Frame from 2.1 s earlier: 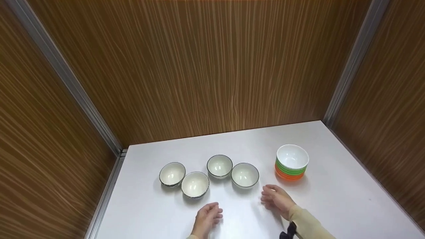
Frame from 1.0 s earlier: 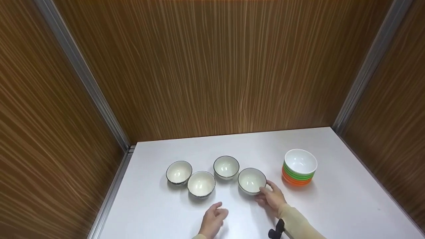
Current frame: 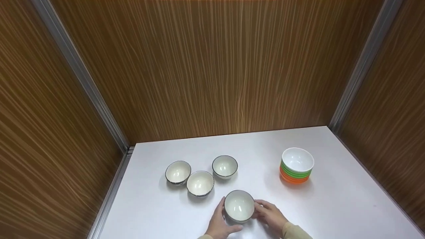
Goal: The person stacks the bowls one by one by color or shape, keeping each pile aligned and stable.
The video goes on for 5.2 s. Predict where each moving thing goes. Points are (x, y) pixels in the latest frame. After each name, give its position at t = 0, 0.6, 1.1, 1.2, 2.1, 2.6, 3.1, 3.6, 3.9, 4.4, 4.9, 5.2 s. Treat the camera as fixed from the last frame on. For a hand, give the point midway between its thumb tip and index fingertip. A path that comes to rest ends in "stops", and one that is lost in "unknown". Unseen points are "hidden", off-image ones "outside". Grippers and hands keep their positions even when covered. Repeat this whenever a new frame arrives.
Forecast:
pale gray ceramic bowl: (224, 167) (224, 167) (224, 167) (224, 167) (224, 167) (224, 167) (224, 167) (224, 166) (224, 166) (230, 167) (241, 164) (242, 170)
left hand: (237, 208) (238, 210) (238, 209) (238, 209) (226, 212) (223, 210) (222, 210) (222, 210) (222, 210) (221, 208) (222, 201) (226, 198)
right hand: (256, 200) (256, 205) (256, 205) (256, 205) (249, 171) (246, 164) (237, 169) (234, 171) (235, 171) (240, 172) (253, 168) (257, 172)

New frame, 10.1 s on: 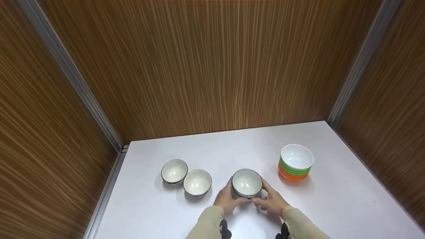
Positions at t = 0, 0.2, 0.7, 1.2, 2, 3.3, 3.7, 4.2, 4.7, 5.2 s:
pale gray ceramic bowl: (247, 188) (249, 184) (251, 178) (252, 173) stops
pale gray ceramic bowl: (247, 183) (249, 179) (251, 173) (252, 170) stops
left hand: (244, 184) (246, 181) (248, 174) (248, 171) (248, 170) (248, 171) (241, 179) (210, 190) (187, 188) (189, 185)
right hand: (259, 186) (261, 182) (263, 177) (263, 174) (263, 173) (264, 173) (266, 179) (278, 193) (279, 205) (277, 207)

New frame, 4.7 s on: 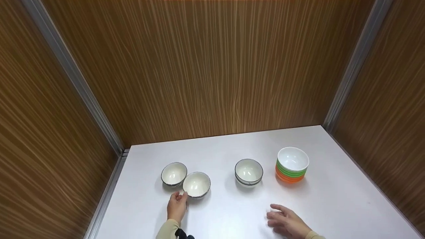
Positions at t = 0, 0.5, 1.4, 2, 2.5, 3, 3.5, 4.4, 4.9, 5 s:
cream bowl with patterned rim: (197, 185) (196, 185) (216, 199) (240, 217) stops
left hand: (186, 189) (189, 187) (207, 197) (229, 209) (229, 210) (228, 210) (220, 204) (171, 183) (171, 179) (172, 178)
right hand: (276, 206) (274, 208) (265, 203) (256, 202) (252, 206) (252, 206) (258, 205) (266, 204) stops

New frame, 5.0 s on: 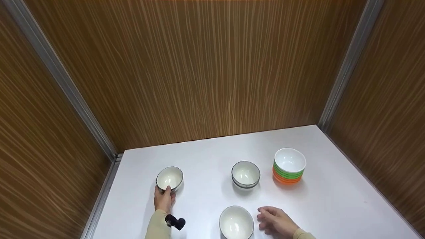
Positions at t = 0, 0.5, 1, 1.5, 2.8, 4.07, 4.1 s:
cream bowl with dark rim: (169, 179) (170, 179) (179, 182) (196, 188) (236, 216) (237, 221) (237, 221)
left hand: (168, 183) (166, 185) (175, 188) (190, 193) (224, 213) (235, 223) (235, 223)
right hand: (262, 208) (263, 209) (261, 208) (261, 205) (251, 209) (251, 215) (251, 215)

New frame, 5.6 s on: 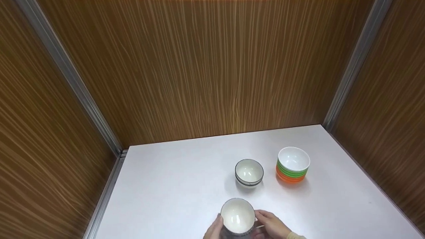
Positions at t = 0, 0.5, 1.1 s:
cream bowl with patterned rim: (238, 222) (227, 205) hidden
cream bowl with dark rim: (238, 216) (227, 200) hidden
left hand: (225, 213) (215, 194) unknown
right hand: (254, 211) (243, 198) unknown

